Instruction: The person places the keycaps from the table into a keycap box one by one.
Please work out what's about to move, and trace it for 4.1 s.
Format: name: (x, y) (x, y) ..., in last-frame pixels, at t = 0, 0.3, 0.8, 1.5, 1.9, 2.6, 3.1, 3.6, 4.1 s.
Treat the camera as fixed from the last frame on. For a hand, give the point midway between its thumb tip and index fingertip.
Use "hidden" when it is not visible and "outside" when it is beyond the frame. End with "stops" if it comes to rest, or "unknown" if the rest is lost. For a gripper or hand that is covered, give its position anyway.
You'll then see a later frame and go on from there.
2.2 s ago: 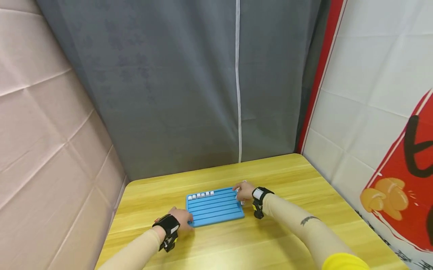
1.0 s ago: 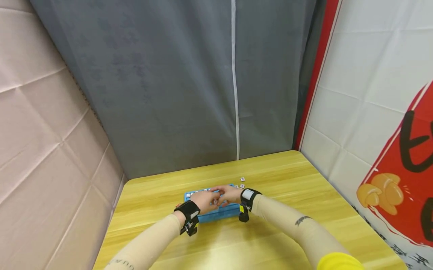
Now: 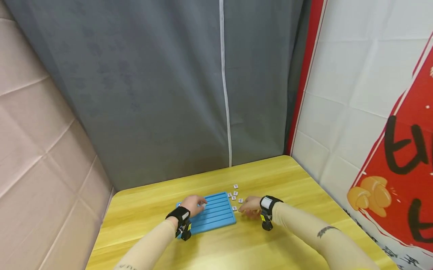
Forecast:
small white keycap: (204, 205) (206, 202) (206, 197) stops
left hand: (206, 207) (207, 204) (206, 198) (208, 198) (207, 198) (208, 198) (204, 226) (188, 237) (187, 233)
right hand: (240, 214) (238, 220) (235, 222) (235, 222) (235, 223) (235, 223) (236, 223) (237, 223) (240, 212)

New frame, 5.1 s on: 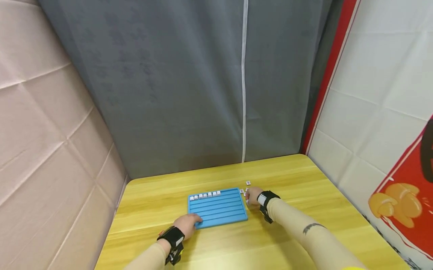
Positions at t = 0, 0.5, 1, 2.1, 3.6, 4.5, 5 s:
left hand: (198, 227) (198, 226) (212, 213) (229, 207) (222, 196) stops
right hand: (249, 205) (246, 202) (243, 205) (229, 202) (248, 218) stops

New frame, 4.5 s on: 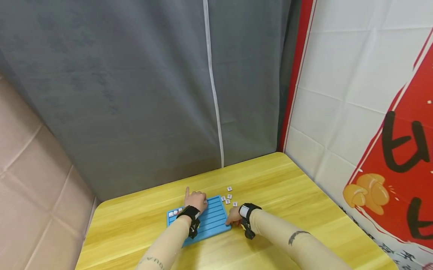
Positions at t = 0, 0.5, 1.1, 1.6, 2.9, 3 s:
left hand: (205, 204) (204, 206) (204, 206) (198, 228) (175, 252) (176, 251)
right hand: (228, 227) (229, 226) (227, 225) (228, 225) (233, 207) (234, 207)

